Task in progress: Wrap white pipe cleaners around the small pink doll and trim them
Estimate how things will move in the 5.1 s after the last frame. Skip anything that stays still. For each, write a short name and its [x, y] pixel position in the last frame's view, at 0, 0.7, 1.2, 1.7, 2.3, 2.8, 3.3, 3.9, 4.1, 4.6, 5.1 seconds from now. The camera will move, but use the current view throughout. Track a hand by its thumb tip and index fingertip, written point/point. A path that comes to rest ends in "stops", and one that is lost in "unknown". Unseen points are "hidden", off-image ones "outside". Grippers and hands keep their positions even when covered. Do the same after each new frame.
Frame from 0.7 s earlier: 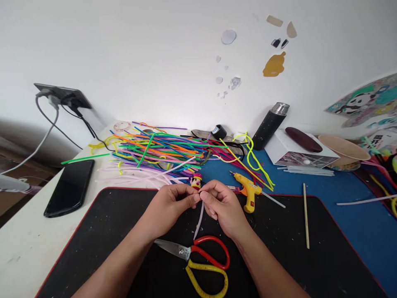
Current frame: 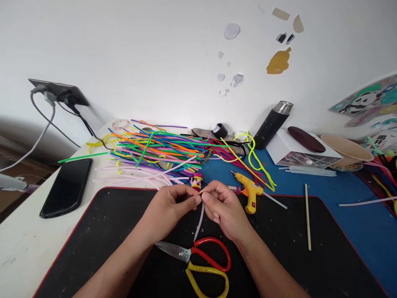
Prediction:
left hand: [204, 197]/[201, 205] [205, 195]/[198, 204] [197, 192]/[197, 196] [199, 196]/[200, 197] [198, 195]/[201, 197] [198, 197]/[201, 201] [198, 195]/[202, 193] [197, 196]/[201, 191] [198, 195]/[199, 191] [193, 190]/[196, 190] [194, 192]/[198, 193]
right hand: [203, 193]/[205, 197] [207, 187]/[203, 193] [204, 189]/[202, 192] [206, 187]/[207, 192] [201, 190]/[205, 194] [200, 189]/[204, 196] [201, 190]/[203, 195] [201, 189]/[204, 195] [205, 186]/[207, 192] [204, 186]/[203, 192] [205, 186]/[203, 189]

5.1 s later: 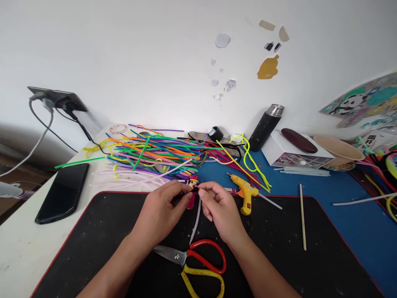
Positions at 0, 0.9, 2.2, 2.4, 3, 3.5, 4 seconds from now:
right hand: [199, 188]/[197, 191] [196, 190]/[196, 195] [198, 191]/[201, 196] [198, 191]/[200, 197] [195, 192]/[197, 198] [194, 193]/[197, 196] [194, 196]/[198, 199]

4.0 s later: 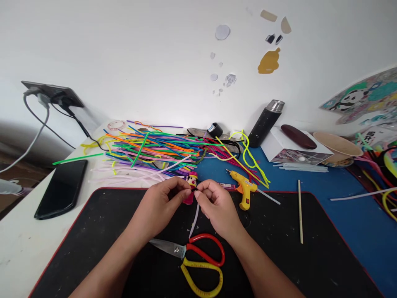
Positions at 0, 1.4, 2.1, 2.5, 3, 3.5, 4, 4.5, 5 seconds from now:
black pipe cleaner: [193, 189] [191, 189] [193, 189] [192, 189] [193, 191] [193, 193] [178, 231] [193, 188] [194, 188]
left hand: [190, 190]/[191, 194] [192, 191]/[188, 199] [193, 191]/[190, 199] [190, 191]/[188, 199] [193, 193]/[189, 200] stops

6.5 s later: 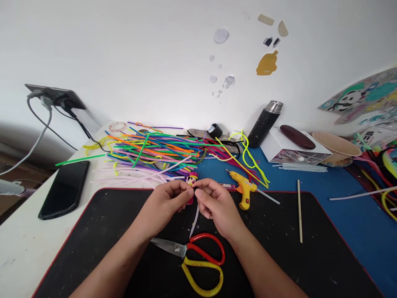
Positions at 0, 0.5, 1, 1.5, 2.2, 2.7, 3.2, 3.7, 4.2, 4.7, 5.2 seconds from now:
black pipe cleaner: [194, 189] [195, 191] hidden hidden [194, 187] [184, 180] [186, 179] stops
left hand: [200, 189]/[191, 199] [203, 195]/[196, 202] [200, 196]/[194, 203] [203, 194]/[196, 203] [193, 189]/[190, 195] [180, 179]/[183, 182] stops
right hand: [196, 189]/[194, 189] [197, 188]/[197, 190] [198, 190]/[197, 192] [198, 189]/[199, 192] [197, 186]/[198, 189] [205, 178]/[205, 183] [205, 179]/[204, 184] stops

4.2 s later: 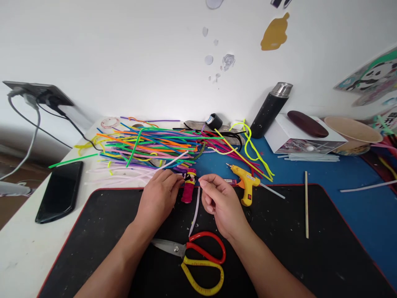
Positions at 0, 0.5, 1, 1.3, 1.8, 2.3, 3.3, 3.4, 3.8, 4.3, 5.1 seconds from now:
black pipe cleaner: [185, 176] [185, 177] [185, 177] [185, 176] [184, 176] [191, 184] [192, 187] [192, 187] stops
left hand: [181, 179]/[184, 181] [180, 178]/[183, 180] [180, 178]/[183, 180] [180, 178]/[184, 180] [178, 176]/[181, 180] [186, 186]/[189, 187] [188, 189]/[190, 190] [187, 189]/[190, 191] [185, 189]/[187, 193] stops
right hand: [200, 179]/[201, 184] [200, 180]/[200, 184] [199, 181]/[199, 185] [199, 180]/[199, 185] [199, 181]/[200, 185] [196, 181]/[198, 186] [191, 190]/[196, 191] stops

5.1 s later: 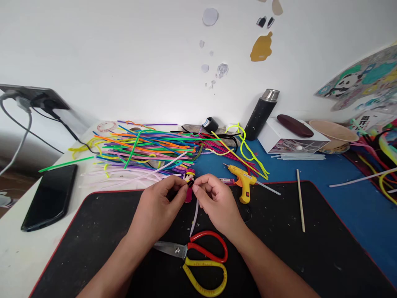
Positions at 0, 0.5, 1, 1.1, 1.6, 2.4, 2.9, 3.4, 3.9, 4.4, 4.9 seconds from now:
black pipe cleaner: [190, 185] [190, 185] [191, 187] [190, 187] [191, 187] [191, 186] [187, 195] [181, 206] [175, 219] [184, 232] [193, 188]
left hand: [187, 187]/[187, 192] [186, 187]/[187, 191] [187, 188]/[191, 189] [187, 187]/[190, 189] [187, 188]/[191, 190] [195, 187]/[188, 196] [198, 191]/[192, 200] [200, 190]/[193, 199] [199, 188]/[193, 200] [201, 192]/[195, 201] [195, 190]/[192, 199]
right hand: [192, 186]/[194, 188] [193, 188]/[195, 191] [192, 192]/[193, 193] [193, 191]/[193, 193] [193, 188]/[194, 191] [194, 183]/[193, 185] [193, 186]/[194, 189] [195, 185]/[197, 189] [200, 180]/[195, 184] [197, 181]/[197, 186] [196, 181]/[197, 188]

